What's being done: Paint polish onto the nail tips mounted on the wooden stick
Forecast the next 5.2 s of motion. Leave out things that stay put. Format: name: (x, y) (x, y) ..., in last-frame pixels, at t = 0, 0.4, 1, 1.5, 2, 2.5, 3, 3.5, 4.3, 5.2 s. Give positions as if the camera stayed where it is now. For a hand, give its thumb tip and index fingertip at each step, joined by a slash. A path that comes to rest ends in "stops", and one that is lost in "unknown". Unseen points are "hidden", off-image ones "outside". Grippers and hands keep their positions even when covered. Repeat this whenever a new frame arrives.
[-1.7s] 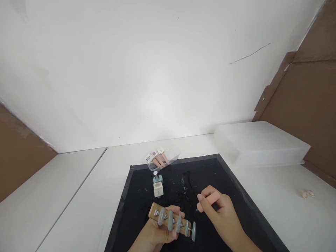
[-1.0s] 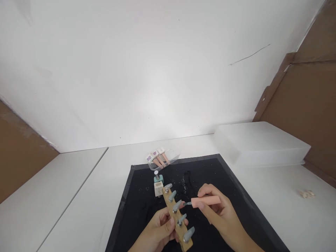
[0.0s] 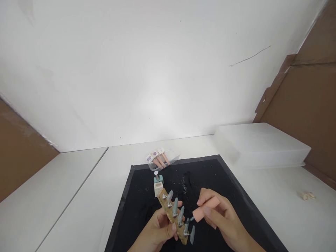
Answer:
wooden stick with nail tips: (174, 216) (175, 217) (174, 219) (177, 223) (177, 221) (177, 221) (177, 223) (179, 223) (177, 219) (177, 220)
pink-handled polish brush: (205, 209) (203, 211) (205, 206) (203, 207) (203, 212) (205, 211) (207, 204) (207, 203) (204, 207) (207, 197)
left hand: (176, 225)/(181, 205) (178, 229)/(183, 207) (178, 232)/(182, 209) (182, 240)/(185, 221) (182, 237)/(184, 214) (181, 237)/(185, 212) (181, 238)/(185, 219) (183, 240)/(186, 224) (183, 233)/(185, 224) (180, 232)/(187, 214)
right hand: (203, 204)/(199, 208) (200, 210)/(195, 214) (205, 202)/(199, 209) (200, 202)/(197, 209) (201, 209)/(197, 214) (204, 204)/(199, 212) (205, 198)/(202, 207) (204, 199)/(202, 209) (203, 202)/(199, 209) (205, 193)/(200, 202)

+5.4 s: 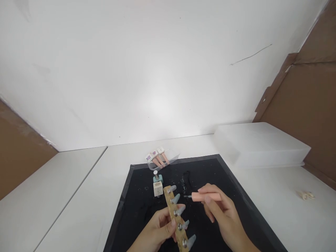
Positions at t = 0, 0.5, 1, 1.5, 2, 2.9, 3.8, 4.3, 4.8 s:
pink-handled polish brush: (205, 197) (201, 206) (204, 205) (205, 200) (205, 200) (204, 212) (203, 210) (203, 202) (206, 204)
left hand: (176, 222)/(185, 208) (178, 216)/(188, 214) (176, 216)/(186, 213) (176, 219)/(186, 211) (176, 225)/(186, 208) (183, 237)/(184, 229) (182, 238)/(186, 228) (183, 239)/(186, 232) (181, 236)/(187, 227)
right hand: (206, 195)/(196, 197) (199, 204)/(193, 207) (202, 202)/(196, 207) (203, 196)/(198, 205) (203, 194)/(197, 203) (205, 209)/(197, 215) (204, 206)/(196, 211) (204, 197)/(196, 201) (209, 200)/(200, 205)

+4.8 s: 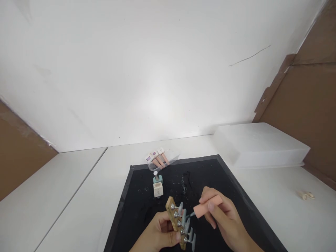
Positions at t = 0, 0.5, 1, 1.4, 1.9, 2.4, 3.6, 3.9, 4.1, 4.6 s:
pink-handled polish brush: (207, 206) (203, 203) (206, 206) (204, 208) (205, 215) (204, 215) (206, 210) (209, 208) (206, 214) (208, 208)
left hand: (182, 237)/(188, 229) (183, 238)/(187, 231) (182, 233)/(189, 225) (183, 231)/(188, 226) (183, 229)/(188, 225) (183, 230)/(189, 224) (182, 231)/(189, 218) (181, 231)/(188, 221) (182, 232)/(188, 221) (181, 231)/(189, 216)
right hand: (209, 201)/(200, 207) (204, 198)/(197, 205) (206, 201)/(198, 208) (202, 206)/(197, 209) (204, 215)/(191, 210) (203, 215)/(191, 207) (203, 208)/(197, 209) (208, 206)/(202, 209) (205, 213)/(198, 214) (208, 206)/(201, 210)

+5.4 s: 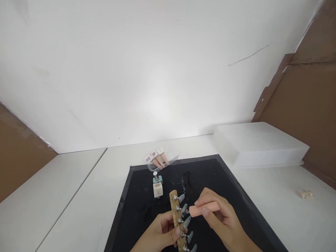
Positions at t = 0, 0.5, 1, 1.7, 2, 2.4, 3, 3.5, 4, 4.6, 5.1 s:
pink-handled polish brush: (204, 209) (206, 202) (202, 204) (201, 205) (205, 200) (199, 211) (205, 199) (201, 207) (201, 207) (202, 206) (206, 202)
left hand: (184, 231)/(190, 229) (181, 229)/(188, 215) (182, 229)/(191, 215) (181, 227)/(190, 215) (179, 227)/(187, 217) (182, 225)/(191, 234) (179, 227)/(187, 219) (181, 224)/(189, 215) (182, 230)/(190, 230) (179, 231)/(186, 233) (177, 228)/(184, 228)
right hand: (203, 207)/(196, 210) (204, 199)/(198, 207) (200, 202)/(194, 208) (200, 203)/(194, 207) (204, 196)/(196, 204) (197, 210)/(190, 212) (203, 197)/(194, 199) (200, 210)/(192, 208) (199, 208)/(190, 207) (201, 205)/(195, 205) (205, 198)/(198, 199)

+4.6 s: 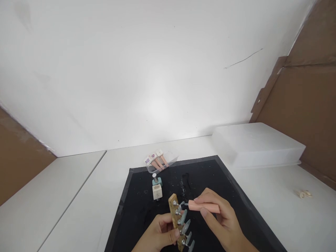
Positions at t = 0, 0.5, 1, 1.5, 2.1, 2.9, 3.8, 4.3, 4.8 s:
pink-handled polish brush: (203, 207) (206, 203) (204, 205) (200, 209) (207, 207) (208, 204) (206, 210) (208, 205) (209, 201)
left hand: (181, 232)/(188, 234) (179, 230)/(186, 229) (180, 225)/(187, 217) (184, 228)/(193, 225) (182, 231)/(191, 229) (182, 232)/(188, 234) (183, 232)/(191, 232) (183, 235)/(188, 237) (181, 234)/(188, 233)
right hand: (202, 206)/(196, 206) (206, 199)/(199, 200) (202, 202)/(196, 201) (198, 212)/(188, 206) (206, 205)/(199, 205) (208, 201)/(201, 203) (207, 209)/(198, 211) (208, 202)/(201, 203) (209, 196)/(202, 201)

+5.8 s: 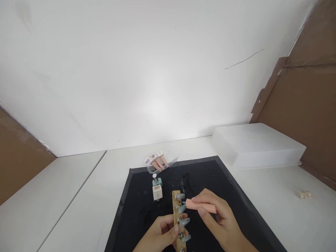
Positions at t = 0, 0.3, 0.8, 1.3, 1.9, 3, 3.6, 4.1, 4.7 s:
wooden stick with nail tips: (179, 221) (179, 223) (176, 225) (177, 225) (177, 231) (169, 235) stops
pink-handled polish brush: (201, 206) (201, 202) (204, 201) (204, 201) (204, 205) (196, 215) (190, 221) (174, 233) (175, 231)
white square polish bottle: (157, 193) (157, 193) (157, 193) (157, 193) (157, 193) (150, 203) (146, 199) (151, 202) (154, 206)
left hand: (181, 227)/(188, 219) (180, 226)/(187, 219) (177, 223)/(185, 219) (180, 225)/(186, 227) (186, 235)/(181, 237) (150, 207)/(152, 194) (144, 199)/(148, 191) (149, 202)/(153, 195) (152, 206)/(157, 197)
right hand: (199, 206)/(192, 205) (199, 200)/(192, 202) (202, 198)/(195, 198) (202, 200)/(194, 199) (202, 202)/(193, 204) (193, 212)/(187, 214) (188, 219)/(179, 219) (177, 235)/(161, 222) (177, 233)/(165, 222)

